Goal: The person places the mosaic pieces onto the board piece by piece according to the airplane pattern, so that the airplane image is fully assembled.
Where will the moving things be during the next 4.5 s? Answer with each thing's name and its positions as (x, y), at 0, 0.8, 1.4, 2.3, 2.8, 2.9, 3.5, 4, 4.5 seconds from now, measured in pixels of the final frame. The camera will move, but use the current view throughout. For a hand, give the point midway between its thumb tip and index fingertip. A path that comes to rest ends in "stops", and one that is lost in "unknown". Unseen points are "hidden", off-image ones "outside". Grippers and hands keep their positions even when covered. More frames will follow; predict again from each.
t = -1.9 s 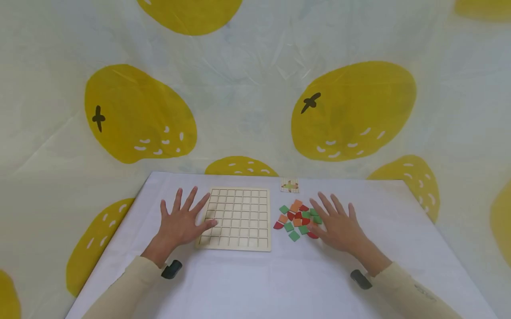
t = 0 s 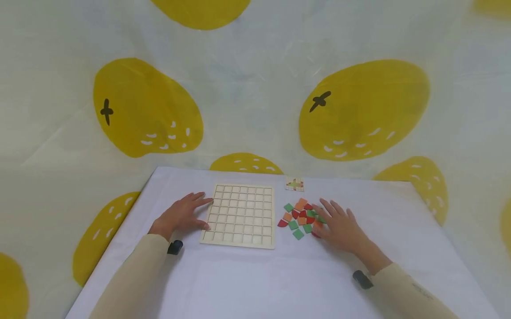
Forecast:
right hand: (318, 220) (313, 218) (312, 220) (320, 227) (321, 231) (322, 232) (321, 227) (314, 219) (309, 212)

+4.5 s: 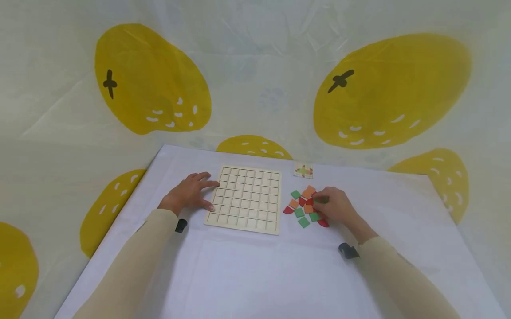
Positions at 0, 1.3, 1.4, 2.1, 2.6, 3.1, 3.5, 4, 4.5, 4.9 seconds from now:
red quarter-circle mosaic piece: hidden (310, 204) (310, 204) (308, 201) (308, 200) (307, 199) (302, 199) (297, 197) (290, 192) (286, 189)
right hand: (318, 202) (315, 204) (316, 204) (311, 204) (310, 204) (309, 202) (304, 201) (297, 197) (292, 194) (288, 190)

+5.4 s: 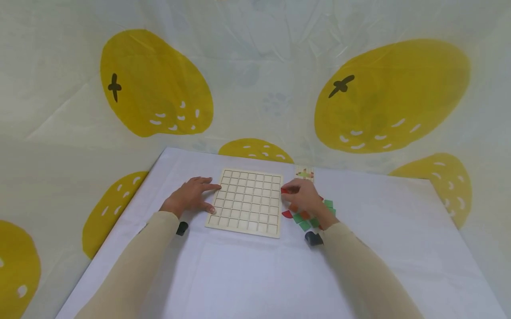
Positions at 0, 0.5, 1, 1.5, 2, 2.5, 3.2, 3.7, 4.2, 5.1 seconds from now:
red quarter-circle mosaic piece: (285, 191) (281, 189) (278, 189) (277, 189) stops

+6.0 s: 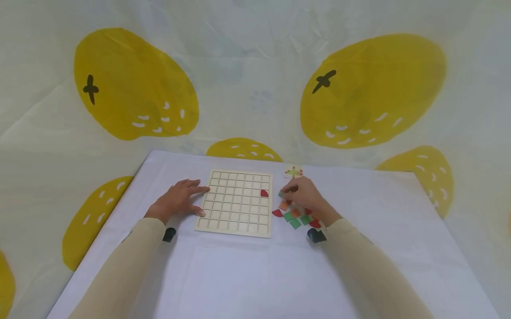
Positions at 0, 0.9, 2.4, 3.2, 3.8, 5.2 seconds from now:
orange square mosaic piece: hidden (317, 216) (315, 215) (314, 212) (308, 212) (290, 210)
right hand: (286, 195) (321, 211) (320, 216) (318, 215) (312, 215) (294, 213)

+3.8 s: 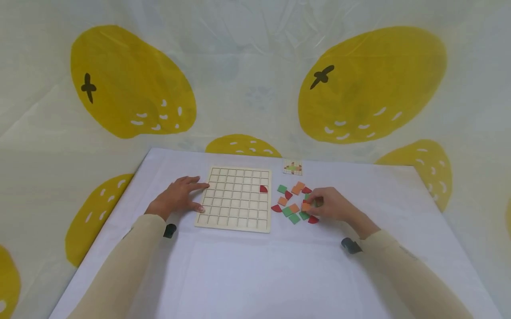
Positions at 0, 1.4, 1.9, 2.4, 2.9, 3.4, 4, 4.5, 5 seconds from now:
orange square mosaic piece: (307, 207) (289, 206) (283, 204) (278, 204) (274, 202) (273, 201) (269, 198) stops
right hand: (311, 210) (293, 209) (287, 207) (283, 205) (279, 204) (278, 202) (275, 200) (272, 200) (270, 199)

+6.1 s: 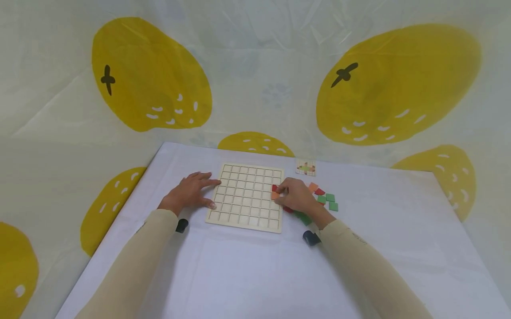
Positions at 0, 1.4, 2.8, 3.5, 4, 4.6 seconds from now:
right hand: (280, 198) (287, 194) (325, 217) (333, 224) (333, 224) (330, 219)

